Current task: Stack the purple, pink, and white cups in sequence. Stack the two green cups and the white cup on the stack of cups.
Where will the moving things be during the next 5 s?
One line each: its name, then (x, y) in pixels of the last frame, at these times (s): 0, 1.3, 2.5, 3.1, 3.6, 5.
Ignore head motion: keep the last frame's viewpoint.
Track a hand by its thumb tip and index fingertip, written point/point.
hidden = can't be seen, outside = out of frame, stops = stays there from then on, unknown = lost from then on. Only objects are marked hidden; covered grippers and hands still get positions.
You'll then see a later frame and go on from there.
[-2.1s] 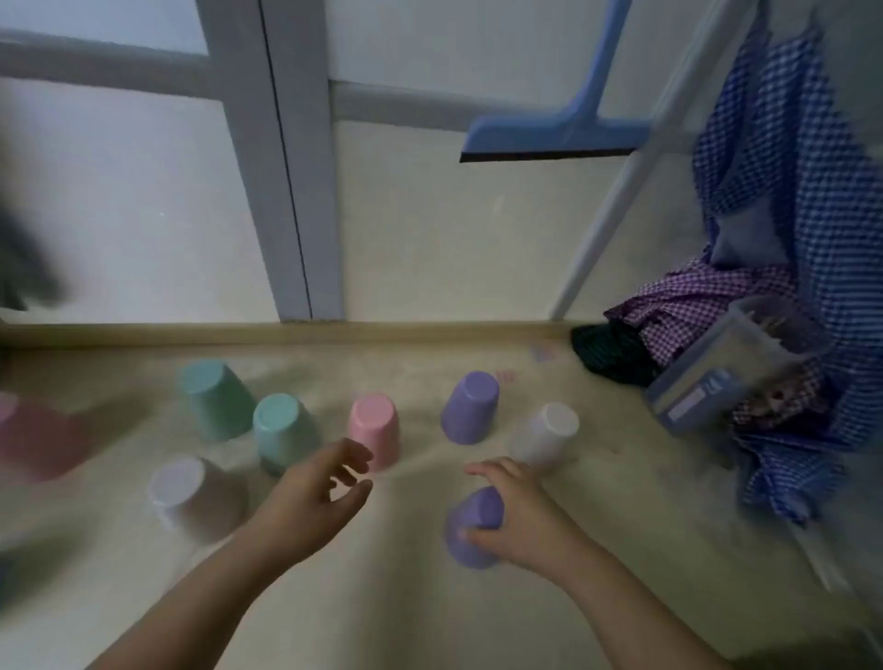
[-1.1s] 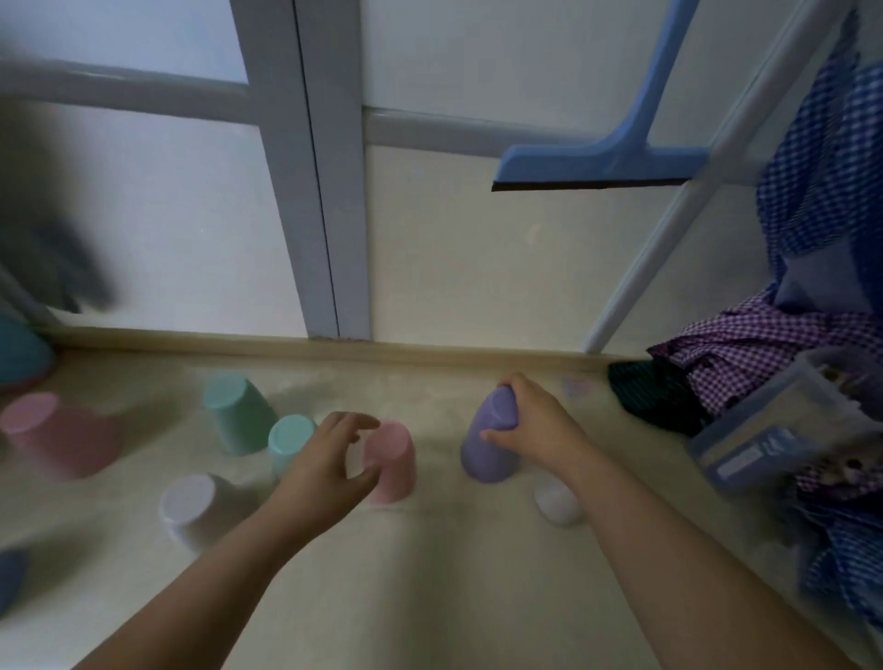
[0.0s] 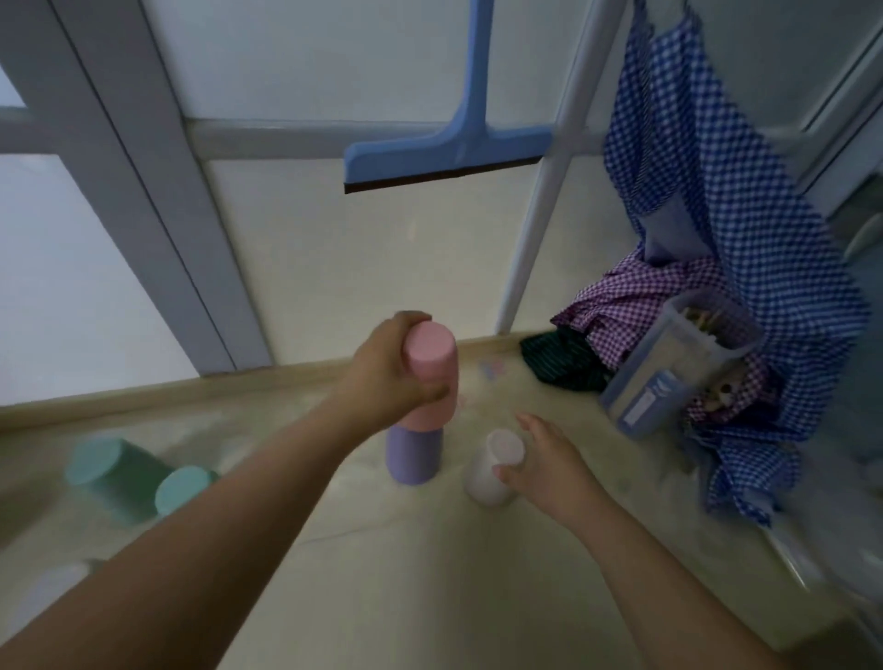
pink cup: (430, 374) (413, 439) stops
white cup: (495, 466) (405, 390) (403, 414) stops
mint green cup: (185, 492) (185, 492) (187, 511) (192, 428) (412, 325) (413, 399)
white cup: (52, 594) (52, 594) (46, 601) (11, 512) (239, 334) (407, 352)
left hand: (447, 386)/(431, 318) (301, 423)/(280, 369) (76, 607)/(34, 563) (48, 516)/(7, 452) (265, 340)/(227, 273) (310, 302)/(285, 236)
right hand: (489, 466)/(515, 408) (390, 400)/(407, 336) (161, 541)/(185, 444) (142, 454)/(172, 371) (375, 323)/(404, 250) (319, 312)/(347, 227)

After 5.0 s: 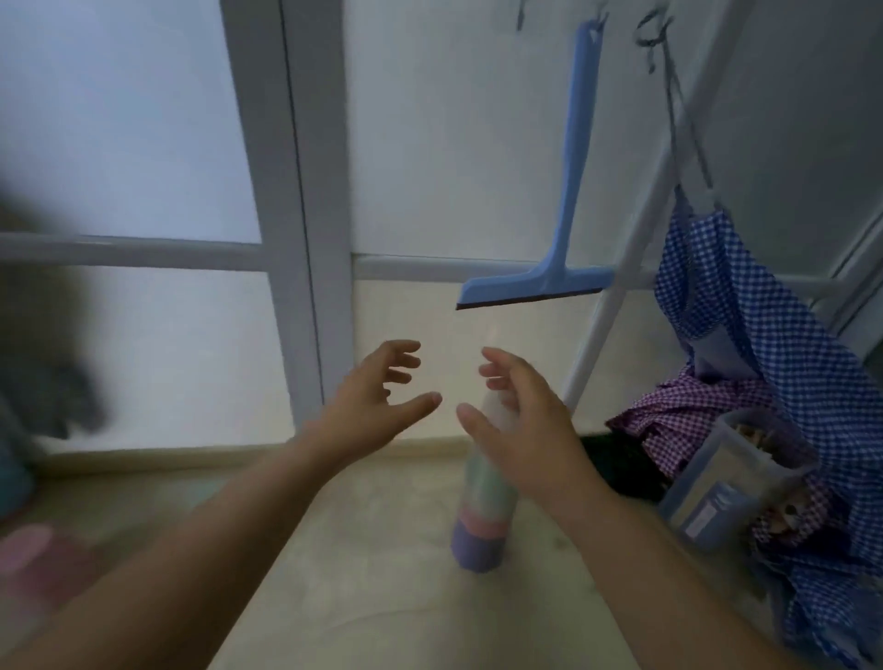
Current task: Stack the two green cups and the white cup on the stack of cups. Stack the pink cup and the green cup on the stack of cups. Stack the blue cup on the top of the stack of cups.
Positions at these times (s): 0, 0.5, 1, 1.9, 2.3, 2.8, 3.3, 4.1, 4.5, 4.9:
mint green cup: (219, 520) (219, 520) (216, 529) (218, 475) (462, 298) (513, 388) (504, 425) stops
pink cup: (47, 564) (47, 564) (47, 564) (114, 495) (352, 326) (440, 325) (512, 259) (517, 367) stops
left hand: (443, 392)/(424, 343) (54, 543)/(39, 513) outside (113, 482)/(78, 453) (353, 309)/(326, 263) (456, 309)/(440, 259) (537, 227)/(515, 186) (490, 320)/(462, 271) (6, 514)/outside outside
right hand: (457, 401)/(478, 343) (201, 534)/(226, 465) (189, 548)/(216, 490) (180, 485)/(205, 421) (427, 295)/(482, 220) (494, 372)/(525, 314) (543, 362)/(589, 305) (532, 351)/(561, 299) (164, 490)/(177, 424) outside

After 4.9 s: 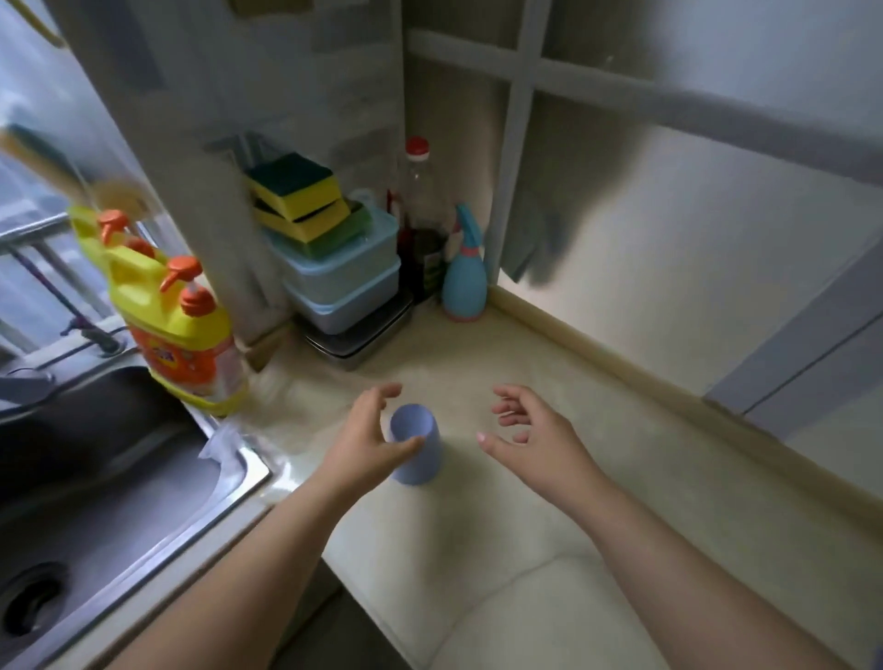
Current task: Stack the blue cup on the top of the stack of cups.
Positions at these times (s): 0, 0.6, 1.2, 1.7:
blue cup: (415, 443) (640, 359) hidden outside
left hand: (422, 438)/(400, 387) (680, 375)/(653, 312) unknown
right hand: (476, 439)/(490, 392) (656, 453)/(692, 397) unknown

